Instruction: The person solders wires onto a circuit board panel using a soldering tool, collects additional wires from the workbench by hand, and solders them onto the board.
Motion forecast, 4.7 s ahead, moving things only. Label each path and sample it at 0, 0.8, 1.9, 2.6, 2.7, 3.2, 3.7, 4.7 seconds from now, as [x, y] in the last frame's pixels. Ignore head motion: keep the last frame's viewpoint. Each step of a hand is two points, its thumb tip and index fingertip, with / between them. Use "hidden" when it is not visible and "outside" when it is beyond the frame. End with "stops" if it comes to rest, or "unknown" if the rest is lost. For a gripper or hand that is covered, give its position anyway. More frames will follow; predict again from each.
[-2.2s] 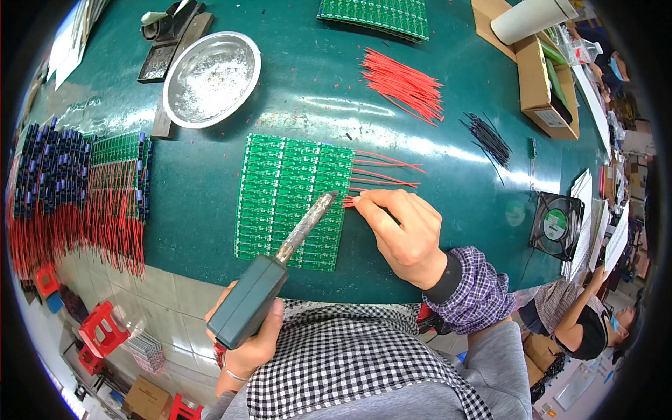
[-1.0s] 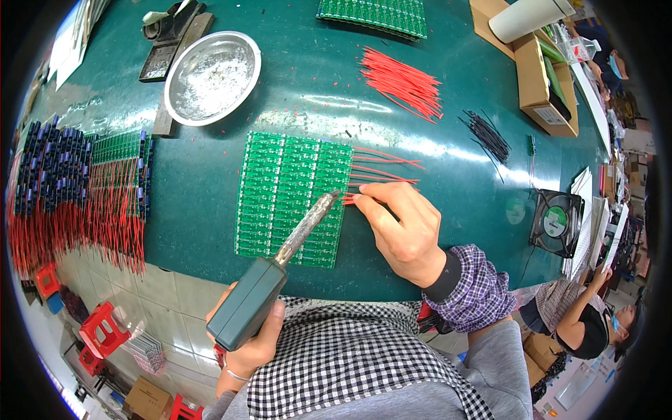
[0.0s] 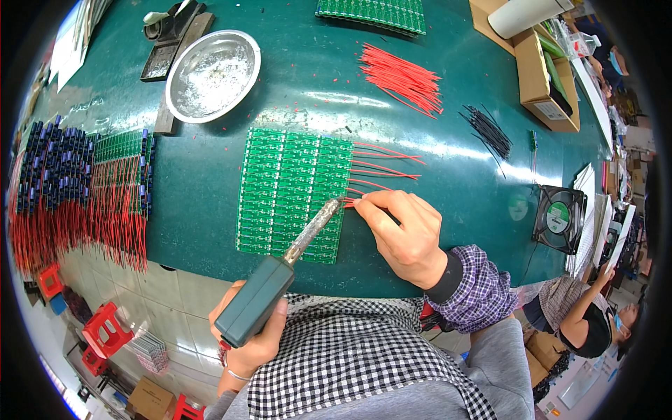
dark green soldering gun: [267, 286] [256, 291] [260, 297] [258, 299] [260, 298] [265, 297] [258, 304] [266, 303]
small bunch of red wires: [353, 203] [353, 206] [353, 210] [349, 217] [348, 217] [348, 217] [347, 216] [346, 224]
left hand: [279, 306]/[269, 290] [275, 308]/[261, 291] [278, 313]/[266, 299] [275, 314]/[261, 300] [276, 315]/[262, 300] [279, 316]/[268, 302] [276, 320]/[264, 307] [279, 321]/[269, 308]
right hand: [369, 220]/[364, 205] [368, 222]/[366, 207] [371, 221]/[365, 212] [363, 231]/[361, 220] [362, 229]/[361, 220] unknown

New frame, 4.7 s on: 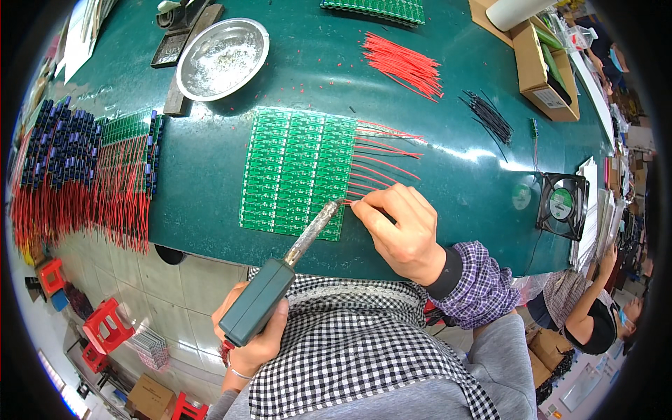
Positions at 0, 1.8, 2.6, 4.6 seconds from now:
dark green soldering gun: [268, 287] [258, 298] [252, 235] [173, 185]
small bunch of red wires: [350, 203] hidden [382, 210] [382, 210]
left hand: [280, 305]/[270, 292] [277, 313]/[266, 300] [275, 261]/[259, 242] [210, 207]/[178, 182]

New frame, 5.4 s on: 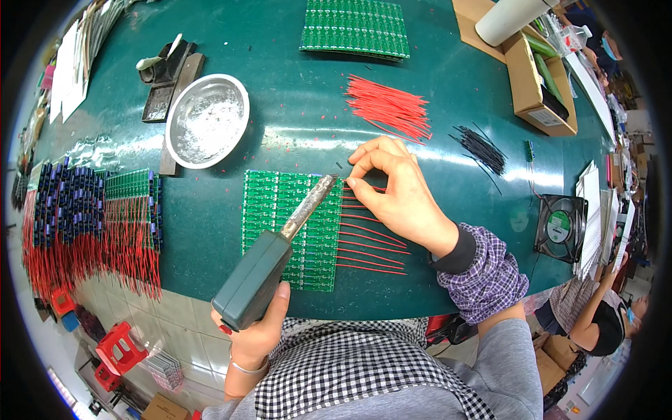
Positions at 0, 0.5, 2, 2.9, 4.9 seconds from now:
left hand: [284, 284]/[268, 272] [285, 283]/[272, 274] [274, 286]/[255, 267] [284, 286]/[268, 270] [278, 286]/[260, 270]

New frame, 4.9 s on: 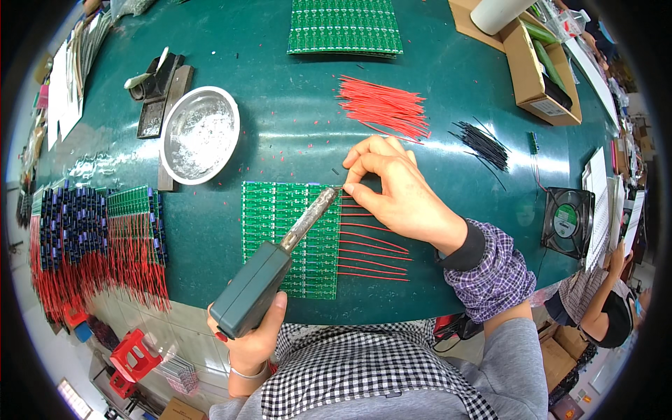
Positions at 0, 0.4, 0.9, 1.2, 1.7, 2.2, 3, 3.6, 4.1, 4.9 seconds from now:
dark green soldering gun: [264, 272] [257, 275] [125, 359] [143, 268] [183, 272] [190, 284] [237, 323] [273, 341] [283, 340] [277, 345]
left hand: [281, 296]/[263, 281] [277, 298]/[255, 280] [171, 299]/[145, 289] [179, 270]/[160, 261] [221, 285]/[187, 267] [223, 296]/[194, 280] [270, 350]/[248, 319] [293, 356]/[282, 346] stops
right hand: [353, 189]/[358, 190] [353, 188]/[359, 189] [354, 189]/[359, 191] [355, 188]/[358, 189] [371, 150]/[375, 139] [370, 121]/[375, 116] [369, 265]/[361, 264] [360, 278]/[356, 276] [363, 278]/[359, 278] unknown

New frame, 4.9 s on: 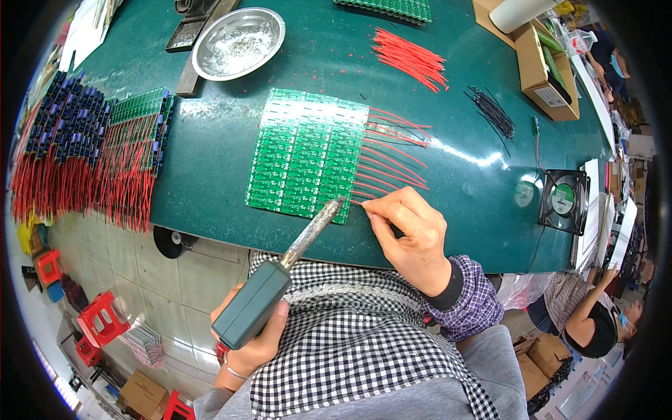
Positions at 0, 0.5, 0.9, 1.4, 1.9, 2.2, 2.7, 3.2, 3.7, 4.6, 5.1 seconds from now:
dark green soldering gun: [264, 289] [262, 290] [268, 290] [265, 295] [260, 295] [250, 292] [260, 295] [269, 294] [261, 300] [156, 136] [188, 185]
small bunch of red wires: [357, 204] [356, 204] [354, 205] [354, 205] [354, 205] [354, 208] [353, 211] [353, 210] [354, 211] [358, 216] [379, 226]
left hand: [281, 307]/[269, 291] [279, 308]/[265, 291] [282, 309]/[271, 295] [281, 312]/[273, 298] [278, 311]/[266, 296] [276, 311]/[263, 294] [276, 311]/[262, 295] [280, 312]/[269, 298] [278, 315]/[268, 302] [193, 154]/[171, 137] [225, 209]/[201, 186]

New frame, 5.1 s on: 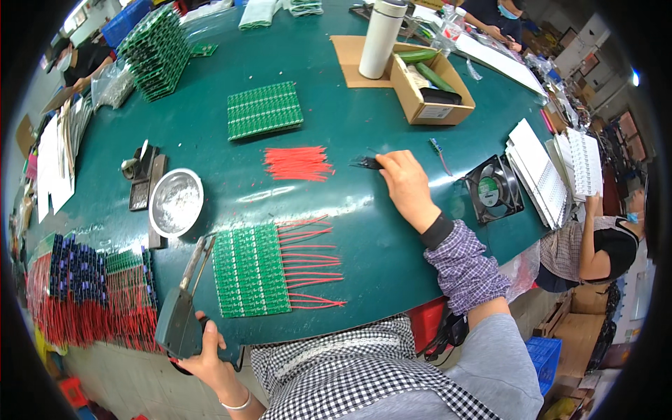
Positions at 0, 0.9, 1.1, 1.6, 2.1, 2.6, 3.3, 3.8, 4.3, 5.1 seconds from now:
dark green soldering gun: [178, 313] [194, 305] [190, 304] [196, 306] [193, 301] [194, 296] [195, 300] [197, 303] [188, 300] [234, 301]
small bunch of black wires: hidden [368, 167] [366, 165] [339, 171] [334, 170] [351, 168] [346, 171] [355, 176] [272, 219] [281, 229]
left hand: [208, 323]/[188, 311] [224, 316]/[217, 318] [218, 315]/[203, 310] [224, 316]/[215, 317] [221, 312]/[213, 311] [223, 310]/[211, 303] [226, 314]/[209, 307] [227, 317]/[211, 306] [217, 316]/[193, 295] [249, 313]/[237, 306]
right hand: [385, 171]/[382, 159] [380, 172]/[374, 168] [380, 171]/[375, 168] [351, 200]/[348, 196] [351, 199]/[347, 193] [350, 199]/[348, 194] [350, 205]/[348, 199] [350, 211]/[350, 208] [294, 225]/[279, 218] [299, 239]/[288, 228]

